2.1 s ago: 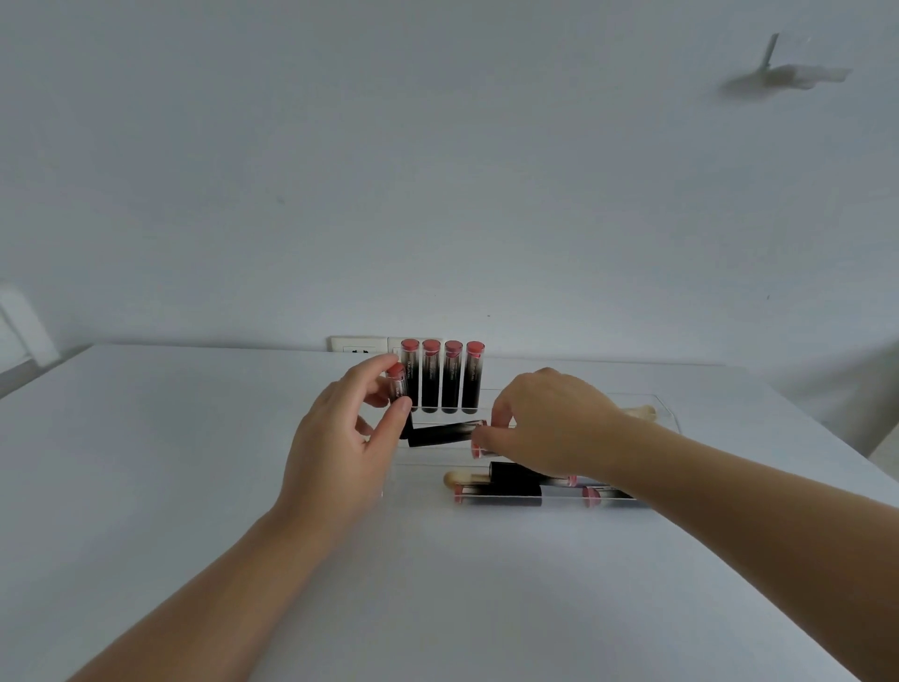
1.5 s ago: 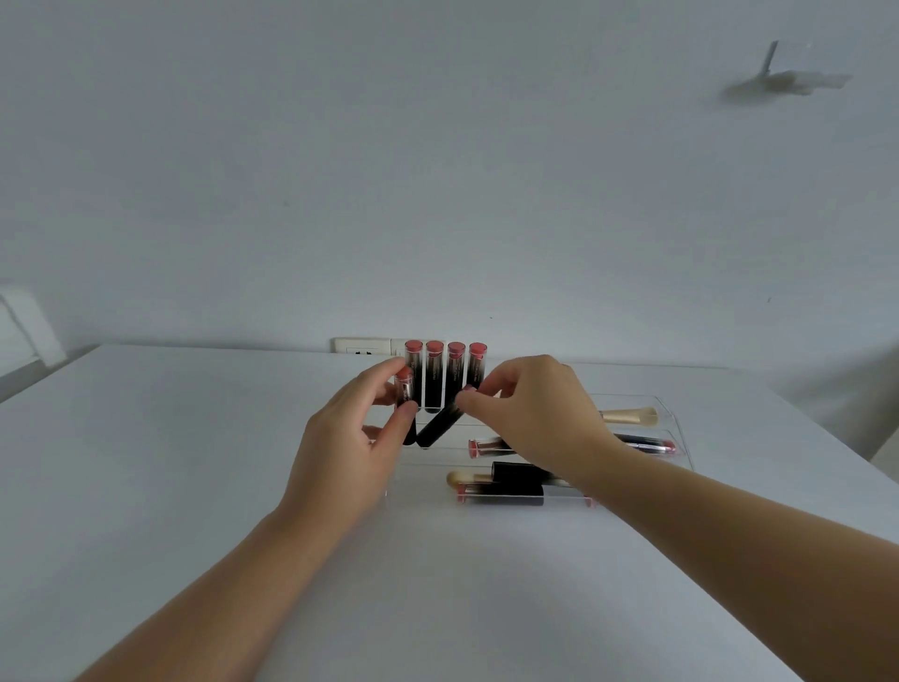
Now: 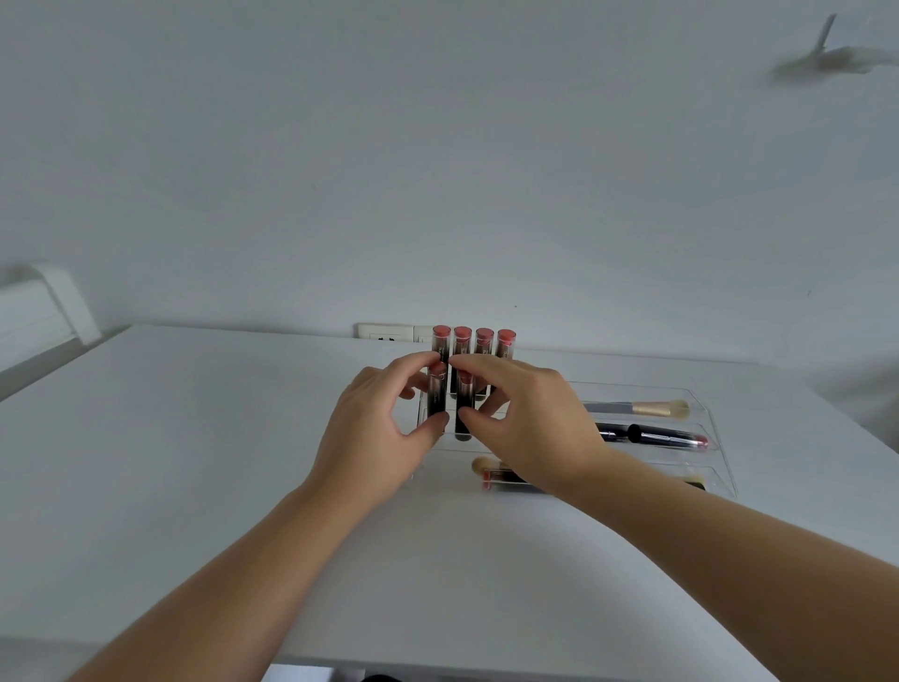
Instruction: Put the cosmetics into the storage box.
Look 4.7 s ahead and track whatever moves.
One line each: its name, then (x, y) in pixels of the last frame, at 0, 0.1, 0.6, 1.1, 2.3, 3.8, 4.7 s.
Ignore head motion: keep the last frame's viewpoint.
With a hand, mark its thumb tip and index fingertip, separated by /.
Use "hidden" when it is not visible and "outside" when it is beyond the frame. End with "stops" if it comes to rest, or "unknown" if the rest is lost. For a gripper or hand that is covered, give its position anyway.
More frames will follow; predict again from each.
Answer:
right hand: (468, 403)/(446, 354) (469, 404)/(445, 354) (452, 405)/(450, 362) (447, 397)/(441, 364) (466, 400)/(451, 360) stops

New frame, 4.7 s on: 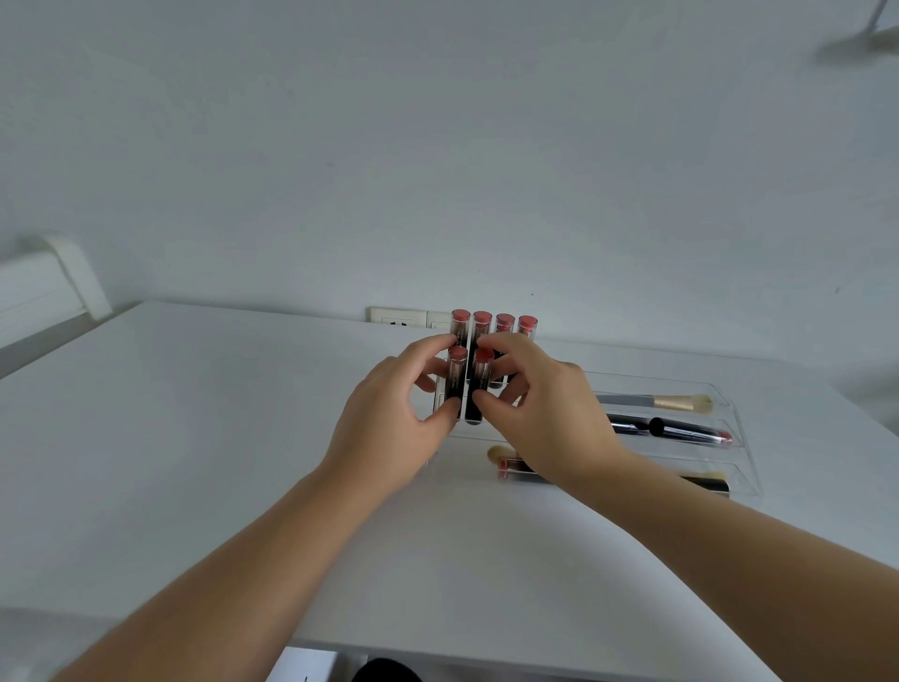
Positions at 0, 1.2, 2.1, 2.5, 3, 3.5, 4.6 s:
black lipstick tube with coral cap: hidden (555, 423) (557, 421) (600, 427) (640, 430) (644, 431) (708, 463)
black lipstick tube with coral cap: (691, 432) (691, 432) (691, 432) (691, 432) (711, 441) (846, 677) hidden
left hand: (451, 402)/(452, 337) (470, 399)/(436, 337) (478, 422)/(456, 361) stops
right hand: (481, 390)/(474, 345) (582, 412)/(575, 409) (541, 418)/(493, 404) (546, 420)/(548, 414) (584, 428)/(581, 421) (593, 415)/(571, 416) (729, 370)/(693, 364)

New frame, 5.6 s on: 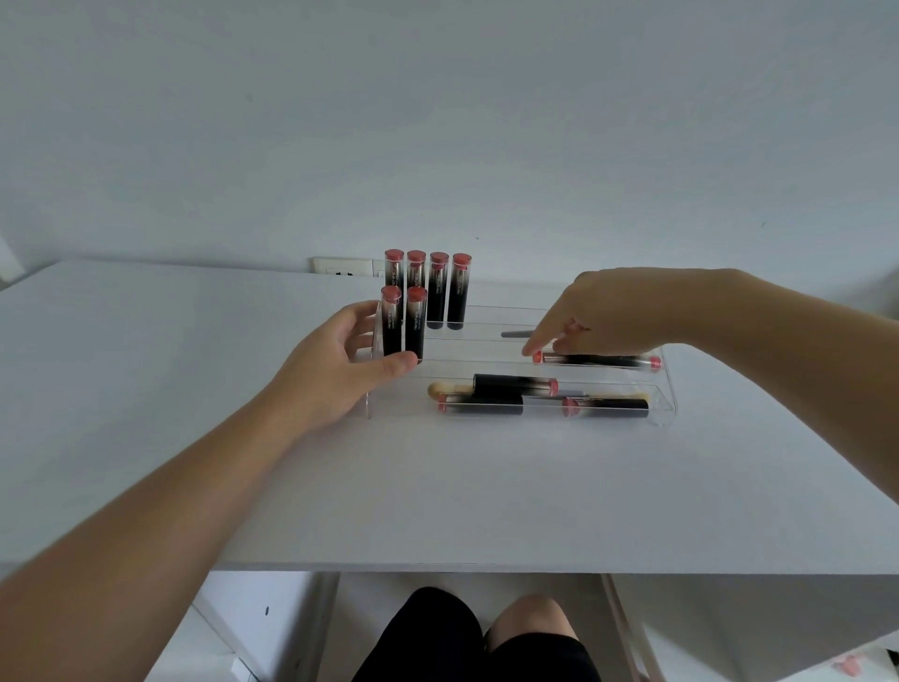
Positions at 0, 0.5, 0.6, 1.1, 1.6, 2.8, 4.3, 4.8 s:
black lipstick tube with coral cap: (624, 360) (628, 358) (628, 358) (547, 314) (554, 342) (455, 324) (440, 325) (439, 326)
right hand: (548, 341)/(517, 353) (593, 364)/(577, 356) (591, 365)/(574, 356) (557, 295)/(539, 280) (568, 338)/(553, 337) (452, 341)/(454, 328) (442, 337)/(441, 334) (447, 336)/(448, 306)

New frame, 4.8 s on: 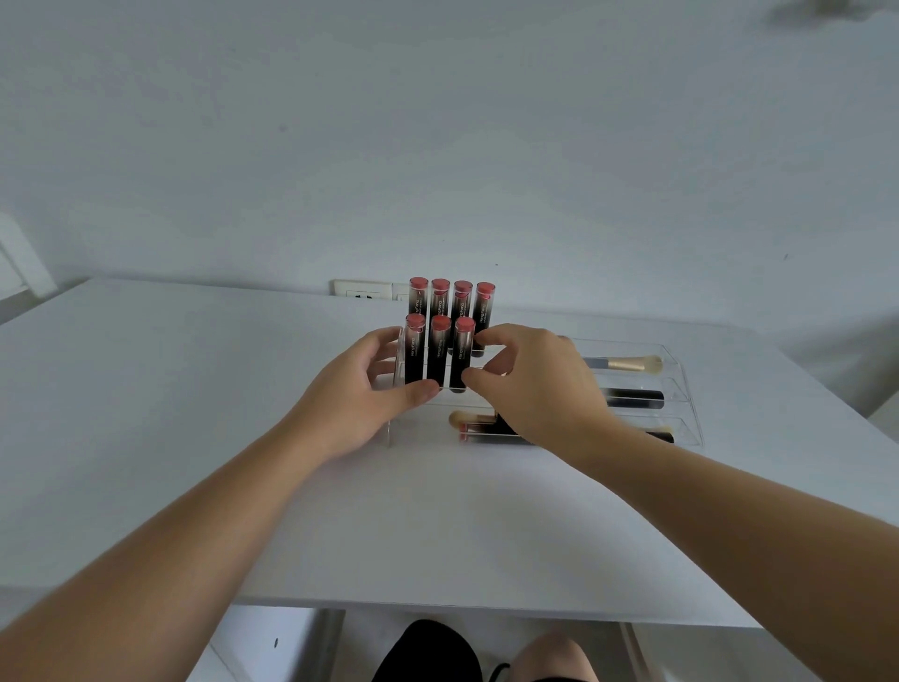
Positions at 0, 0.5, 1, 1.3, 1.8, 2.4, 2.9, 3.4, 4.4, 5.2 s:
black lipstick tube with coral cap: (625, 398) (625, 398) (634, 400) (639, 392) (593, 362) (520, 367) (501, 366) (491, 356) (484, 356) (483, 357)
right hand: (469, 365)/(470, 334) (555, 360)/(539, 364) (604, 375)/(579, 401) (614, 387)/(595, 391) (588, 349)/(570, 332) (522, 353)/(505, 345) (506, 349)/(479, 322) (501, 336)/(473, 311) (490, 344)/(465, 317) (466, 325)/(464, 307)

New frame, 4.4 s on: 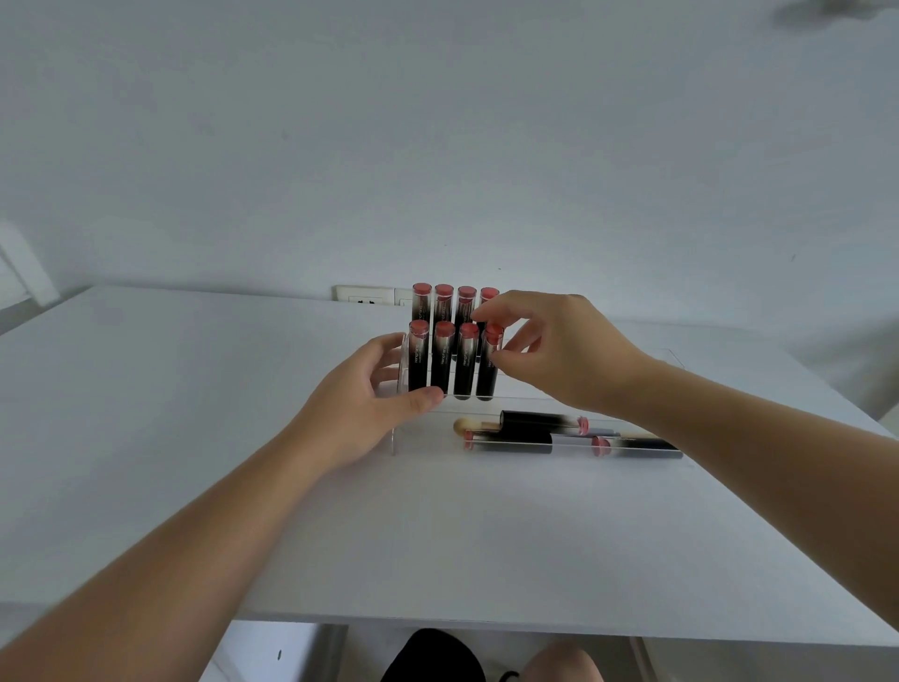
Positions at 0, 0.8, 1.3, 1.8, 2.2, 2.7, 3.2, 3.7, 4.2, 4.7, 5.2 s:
black lipstick tube with coral cap: (544, 423) (544, 423) (544, 423) (553, 423) (560, 424) (584, 408) (624, 413) (612, 417) stops
black lipstick tube with coral cap: (508, 443) (508, 443) (508, 443) (508, 443) (508, 443) (508, 443) (529, 442) (515, 444) (479, 446) (483, 423) (461, 400)
left hand: (436, 395)/(415, 339) (438, 394)/(415, 337) (438, 395)/(415, 337) (439, 391)/(409, 332) (439, 391)/(398, 325) (473, 403)/(470, 403) (508, 407)/(574, 425) (496, 399)/(529, 426) (466, 400)/(495, 429) (474, 412)/(465, 406) (478, 376)/(494, 358)
right hand: (495, 350)/(470, 323) (470, 331)/(468, 313) (527, 321)/(534, 329) (569, 424)/(571, 427) (580, 431)/(596, 444) (605, 403)/(611, 403) (631, 399)/(626, 394) (613, 401)/(604, 400) stops

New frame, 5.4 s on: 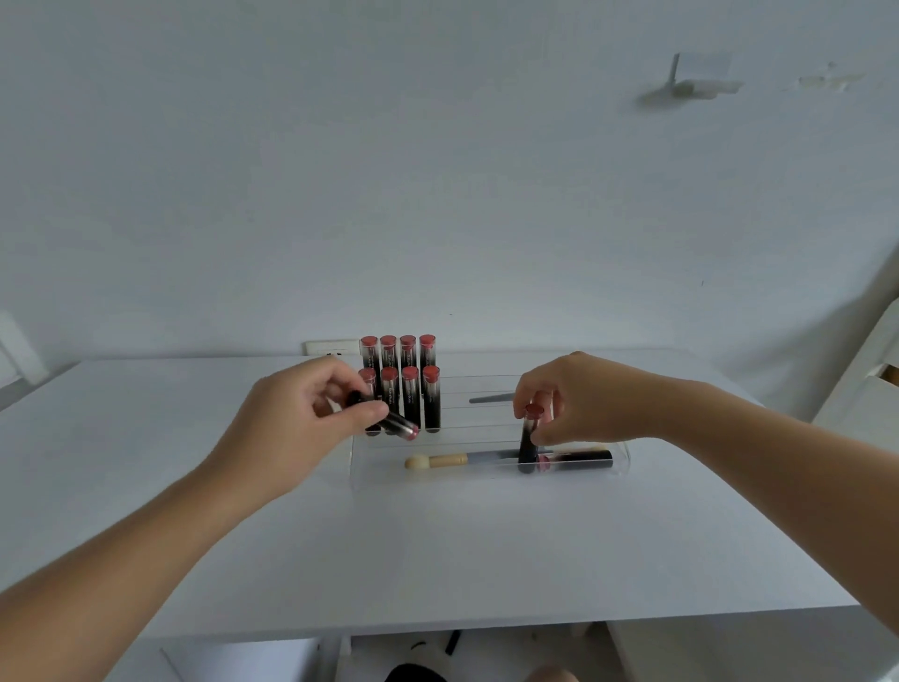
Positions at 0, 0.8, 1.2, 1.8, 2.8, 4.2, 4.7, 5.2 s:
black lipstick tube with coral cap: (530, 437) (452, 421) (412, 437) (392, 438) (384, 438) stops
black lipstick tube with coral cap: (384, 416) (370, 410) (363, 417) (361, 434) stops
left hand: (385, 406)/(366, 398) (391, 438)/(375, 421) (384, 433)/(374, 427) (386, 445)/(349, 442) (369, 442)/(358, 430) (368, 442)/(366, 424) stops
right hand: (535, 435)/(521, 425) (450, 419)/(439, 384) (405, 439)/(414, 404) (390, 441)/(400, 415) (384, 445)/(383, 419) (366, 439)/(387, 424) (367, 441)/(386, 431) (367, 440)/(378, 425)

